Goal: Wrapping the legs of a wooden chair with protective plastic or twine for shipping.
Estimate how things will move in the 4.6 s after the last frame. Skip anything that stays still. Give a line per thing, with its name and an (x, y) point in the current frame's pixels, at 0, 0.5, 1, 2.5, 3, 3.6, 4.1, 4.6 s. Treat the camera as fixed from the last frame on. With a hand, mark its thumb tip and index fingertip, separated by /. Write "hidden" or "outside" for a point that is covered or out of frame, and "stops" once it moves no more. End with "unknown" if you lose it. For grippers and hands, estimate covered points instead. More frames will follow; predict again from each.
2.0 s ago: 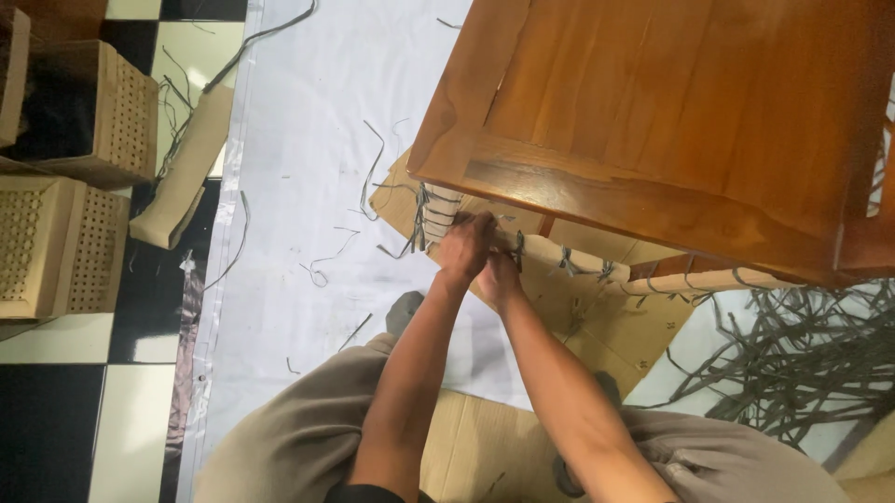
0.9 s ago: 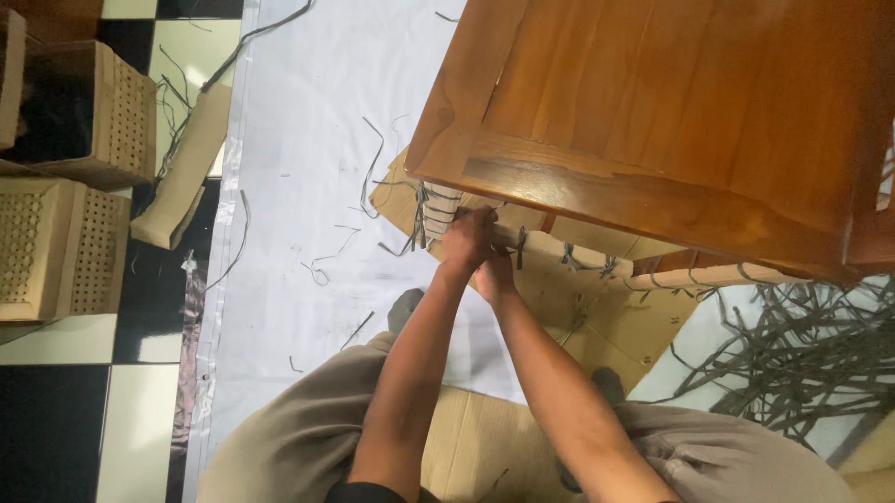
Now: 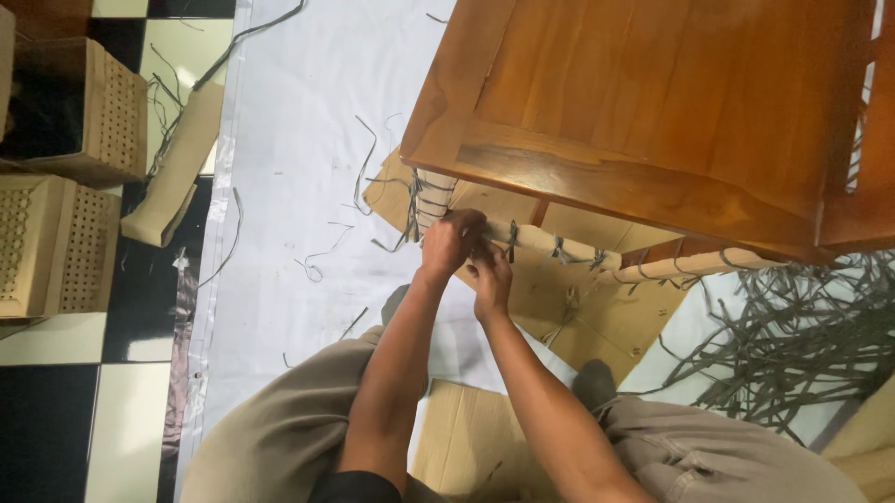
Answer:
short piece of dark twine: (478, 240) (479, 240) (482, 236) (474, 230) (472, 238) (473, 244) (500, 249) (557, 258)
left hand: (476, 229)/(481, 219) (478, 236)/(485, 233) (475, 234)/(480, 232) (474, 222)/(473, 223) (468, 221)/(465, 216) (478, 230)/(470, 211) (526, 228)/(528, 208) (640, 167)/(650, 163)
right hand: (473, 250)/(477, 240) (473, 250)/(473, 248) (483, 237)/(489, 242) (474, 232)/(480, 233) (472, 255)/(477, 252) (467, 278)/(465, 272) (625, 246)/(626, 239) (790, 255)/(831, 265)

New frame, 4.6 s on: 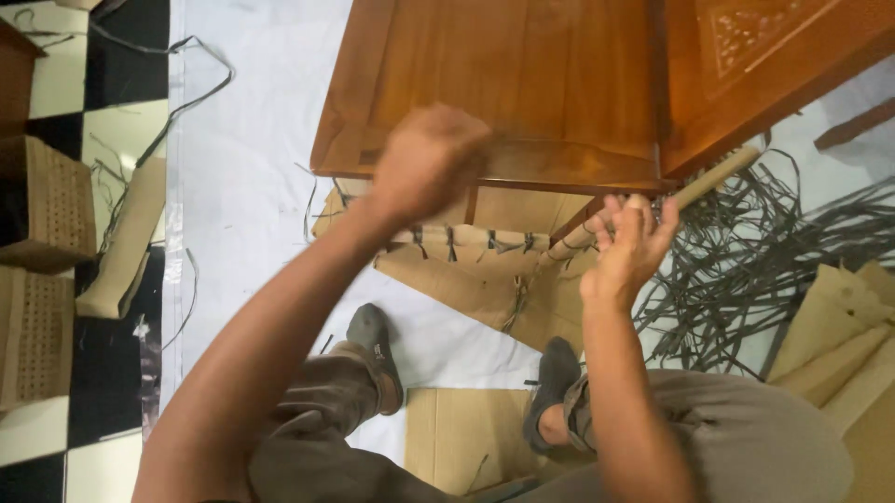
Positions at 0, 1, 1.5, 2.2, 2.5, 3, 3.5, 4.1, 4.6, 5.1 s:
wooden chair: (506, 63) (513, 54) (518, 42) (500, 75) (528, 78) (523, 77) (525, 66) (540, 66) (578, 121) (577, 161)
flat brown cardboard sheet: (475, 263) (475, 263) (475, 263) (475, 263) (475, 263) (503, 220) (510, 219) (520, 215) (514, 230) (499, 269)
left hand: (481, 154)/(486, 149) (376, 67)/(372, 85) (403, 96)/(400, 117) (403, 157)/(408, 175) (372, 227)/(369, 232) (384, 270)/(358, 259) (379, 259)/(371, 265) (400, 275)/(397, 284) (431, 315)/(427, 327) (450, 361)/(449, 372)
right hand: (633, 198)/(673, 201) (614, 158)/(685, 158) (643, 121)/(716, 111) (656, 125)/(674, 129) (595, 172)/(609, 173) (560, 187)/(571, 186) (541, 175)/(556, 177) (582, 158)/(595, 150) (654, 224)/(664, 210) (681, 273)/(690, 249)

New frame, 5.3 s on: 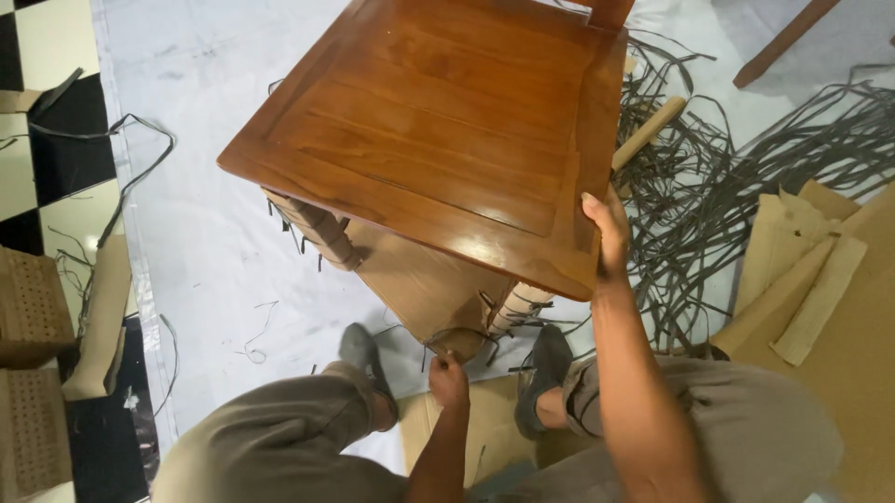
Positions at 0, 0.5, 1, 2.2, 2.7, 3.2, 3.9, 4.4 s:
wooden chair: (454, 123) (449, 134) (445, 140) (433, 128) (430, 117) (430, 132) (436, 147) (415, 145)
flat brown cardboard sheet: (454, 258) (449, 272) (449, 272) (449, 272) (449, 272) (446, 282) (445, 289) (432, 302)
left hand: (449, 351)/(450, 361) (358, 250)/(314, 259) (328, 213)/(301, 224) (329, 178)/(283, 180) (353, 260)/(318, 262) (368, 278)/(366, 293) (365, 301)/(368, 307) (360, 320)/(364, 330)
right hand: (583, 196)/(586, 170) (586, 213)/(585, 179) (589, 223)/(589, 199) (555, 223)/(567, 188) (520, 218)/(566, 186) (542, 240)/(582, 203) (563, 265)/(566, 229) (561, 277)/(563, 235)

